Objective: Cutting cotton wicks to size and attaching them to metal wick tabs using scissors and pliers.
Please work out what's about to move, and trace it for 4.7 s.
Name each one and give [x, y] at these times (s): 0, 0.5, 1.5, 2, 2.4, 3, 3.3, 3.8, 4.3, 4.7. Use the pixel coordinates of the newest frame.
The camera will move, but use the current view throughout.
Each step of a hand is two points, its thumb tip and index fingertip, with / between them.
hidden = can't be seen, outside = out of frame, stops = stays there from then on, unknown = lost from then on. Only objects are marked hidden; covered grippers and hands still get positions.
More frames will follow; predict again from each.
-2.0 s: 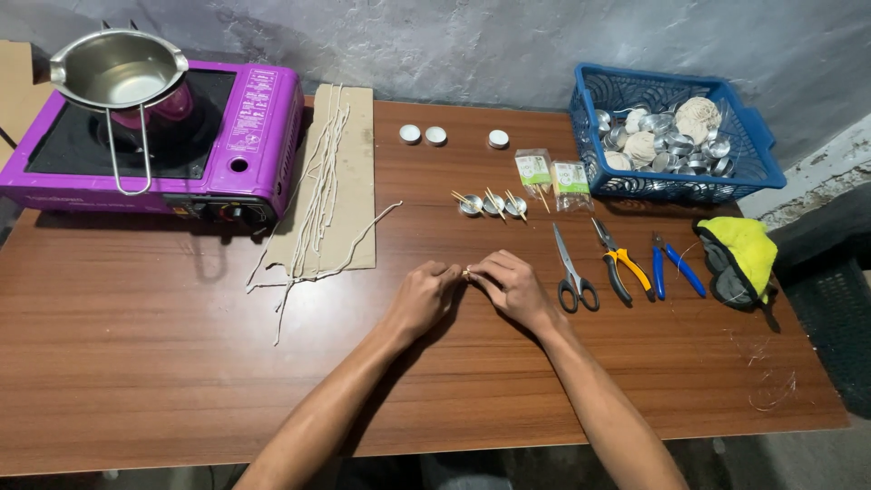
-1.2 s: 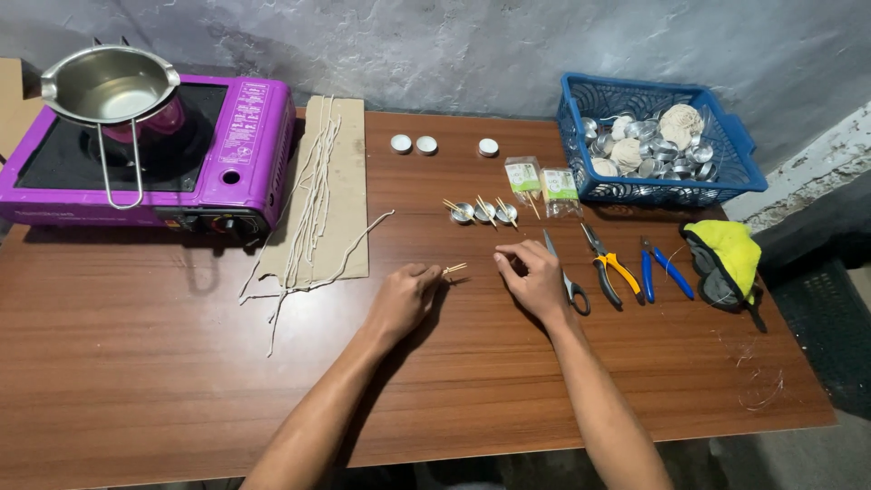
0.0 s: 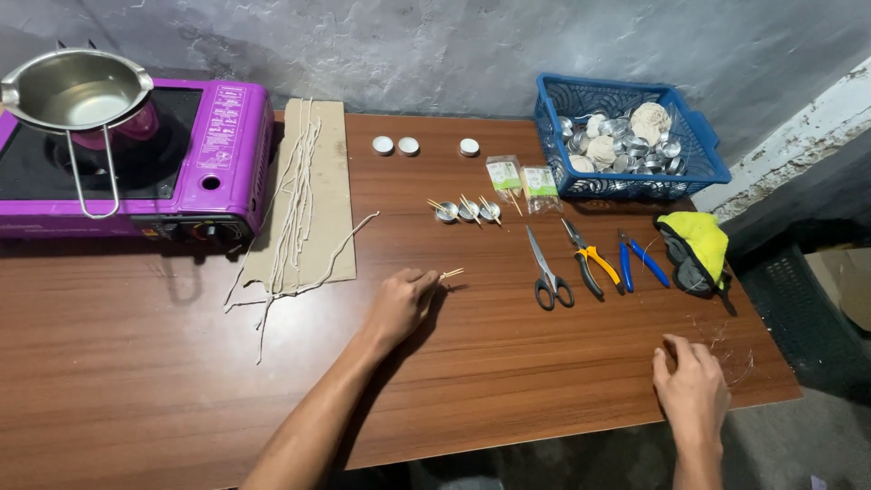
toothpick pair clamping a short wick: [449, 274] [452, 275] [471, 293] stops
thin copper wire strand: hidden [640, 336] [599, 314] [607, 320] [598, 314] stops
left hand: [440, 286]/[433, 292] [444, 286]/[435, 292] [458, 303]/[462, 305] [464, 306]/[464, 308] [464, 306]/[468, 309] [461, 304]/[468, 304] stops
right hand: [660, 354]/[668, 338] [614, 354]/[609, 342] [489, 306]/[483, 285] [484, 303]/[479, 292] [483, 303]/[478, 288] [481, 297]/[472, 286] [480, 297]/[473, 287] [480, 301]/[473, 296] [483, 301]/[478, 294] [484, 302]/[478, 290]

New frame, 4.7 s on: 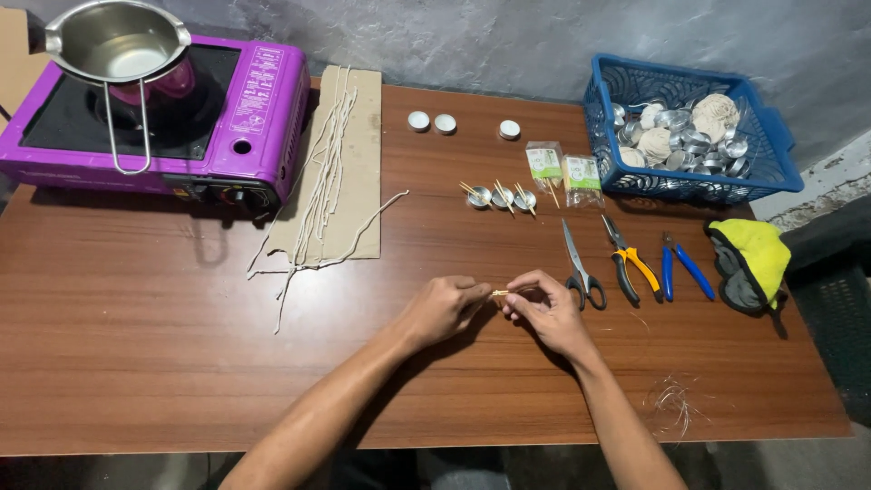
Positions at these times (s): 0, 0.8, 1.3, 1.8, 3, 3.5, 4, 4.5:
toothpick pair clamping a short wick: [498, 293] [494, 294] [498, 305] [493, 313] [496, 301] [500, 304] [499, 325] [495, 302]
thin copper wire strand: [631, 317] [626, 316] [628, 317] hidden [623, 319] [626, 322] [616, 316] [578, 348]
left hand: [483, 302]/[494, 297] [487, 297]/[497, 296] [485, 309]/[497, 308] [479, 317]/[492, 315] [482, 305]/[488, 308] [484, 305]/[499, 309] [483, 326]/[492, 331] [482, 308]/[490, 309]
right hand: [509, 299]/[504, 286] [505, 301]/[503, 288] [507, 308]/[501, 303] [505, 311]/[497, 314] [511, 313]/[506, 313] [511, 310]/[515, 303] [507, 314]/[503, 312] [507, 305]/[507, 303]

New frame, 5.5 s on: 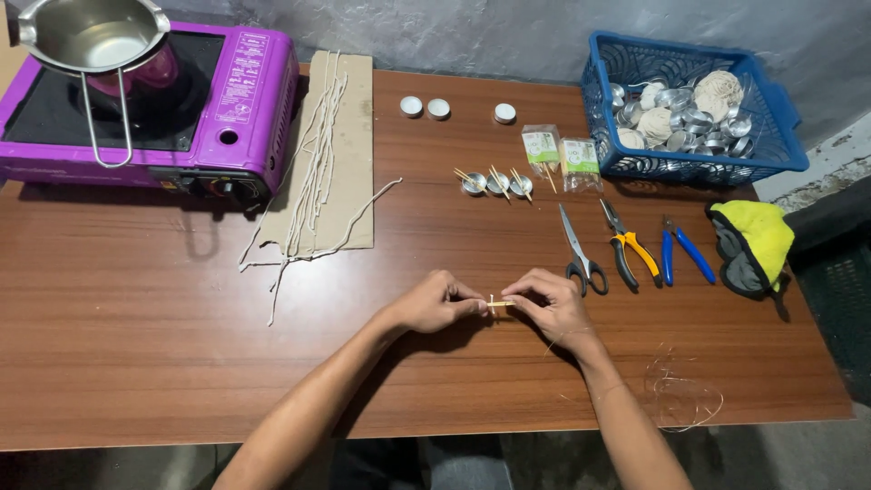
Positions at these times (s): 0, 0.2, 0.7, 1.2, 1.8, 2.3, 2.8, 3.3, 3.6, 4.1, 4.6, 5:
thin copper wire strand: [563, 336] [565, 335] [558, 339] [547, 344] stops

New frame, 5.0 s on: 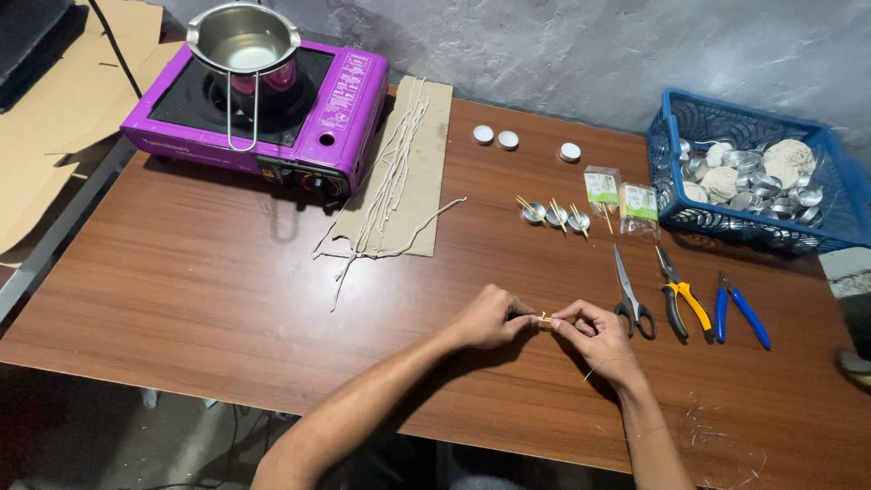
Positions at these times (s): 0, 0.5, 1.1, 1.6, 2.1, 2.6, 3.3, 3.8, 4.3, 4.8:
toothpick pair clamping a short wick: [544, 320] [545, 320] [542, 311] [543, 304] [542, 295] [545, 299] [534, 289] [536, 292] [542, 299] [541, 299]
blue-handled flush cutters: [732, 309] [732, 309] [732, 309] [732, 309] [732, 309] [732, 309] [732, 309] [732, 309] [729, 309] [784, 275]
thin copper wire strand: [589, 373] [589, 373] [611, 366] [612, 367] [592, 301] [598, 302] [589, 298] [594, 301] [590, 311] [589, 308]
tangle of thin wire scraps: [705, 431] [705, 431] [705, 431] [705, 431] [705, 431] [773, 412] [857, 387] [820, 361] stops
left hand: [533, 322]/[541, 320] [533, 323]/[540, 321] [534, 317]/[539, 313] [533, 309]/[538, 307] [531, 301]/[537, 296] [536, 304]/[540, 299] [525, 293]/[527, 297] [526, 297]/[531, 295] [530, 306]/[535, 303] [531, 303]/[538, 298]
right hand: [551, 328]/[550, 318] [552, 330]/[549, 320] [553, 316]/[554, 305] [555, 316]/[555, 313] [575, 406]/[593, 355] [763, 420]/[752, 432] [828, 394]/[819, 406] [776, 373]/[855, 396] [721, 310]/[743, 313] [784, 276]/[775, 293]

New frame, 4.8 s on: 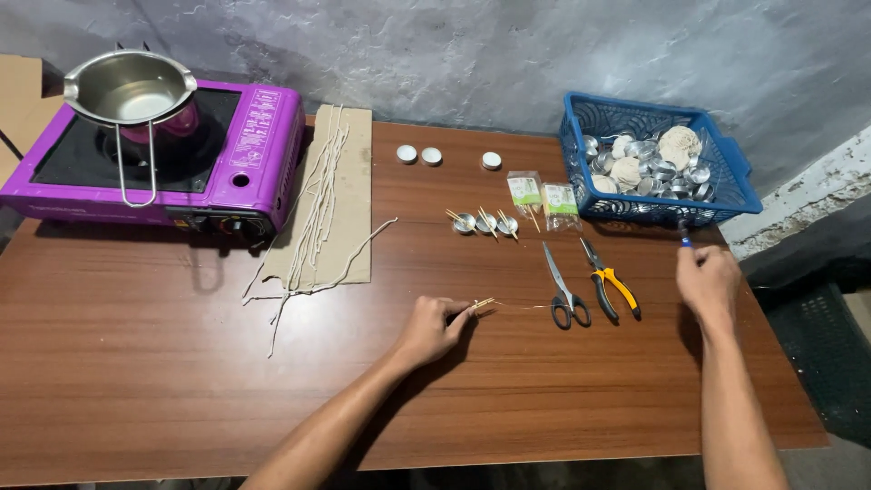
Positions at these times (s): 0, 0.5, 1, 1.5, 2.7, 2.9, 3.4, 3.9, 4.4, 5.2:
blue-handled flush cutters: [687, 248] [546, 347] [525, 359] [497, 340] [497, 342] [498, 341] [499, 339] [506, 332] [580, 300] [691, 277]
thin copper wire strand: [527, 306] [521, 308] [518, 310] [527, 316] [527, 319] [528, 321] [537, 330] [542, 322] hidden hidden
right hand: [688, 248]/[684, 264] [560, 333]/[542, 357] [536, 353]/[520, 380] [506, 324]/[497, 346] [505, 324]/[498, 351] [502, 322]/[496, 350] [506, 318]/[499, 346] [510, 316]/[502, 348] [590, 280]/[580, 303] [700, 267]/[697, 274]

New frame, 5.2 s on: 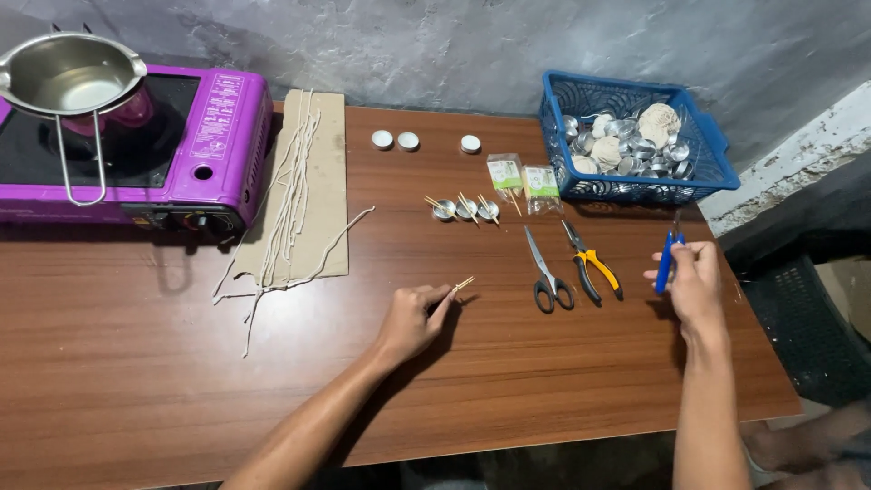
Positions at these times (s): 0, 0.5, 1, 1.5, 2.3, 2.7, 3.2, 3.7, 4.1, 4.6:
blue-handled flush cutters: [671, 256] [622, 238] [625, 245] stops
thin copper wire strand: hidden hidden [569, 307] [625, 264] [598, 256] [595, 264] [660, 269] [628, 269] hidden hidden
right hand: [680, 245]/[677, 252] [611, 245]/[636, 237] [574, 306]/[572, 306] [628, 269]/[633, 260] [601, 260]/[600, 253] [600, 271]/[598, 262] [665, 272]/[661, 267] [635, 270]/[630, 267] [689, 257]/[693, 255] [756, 295]/[751, 297]

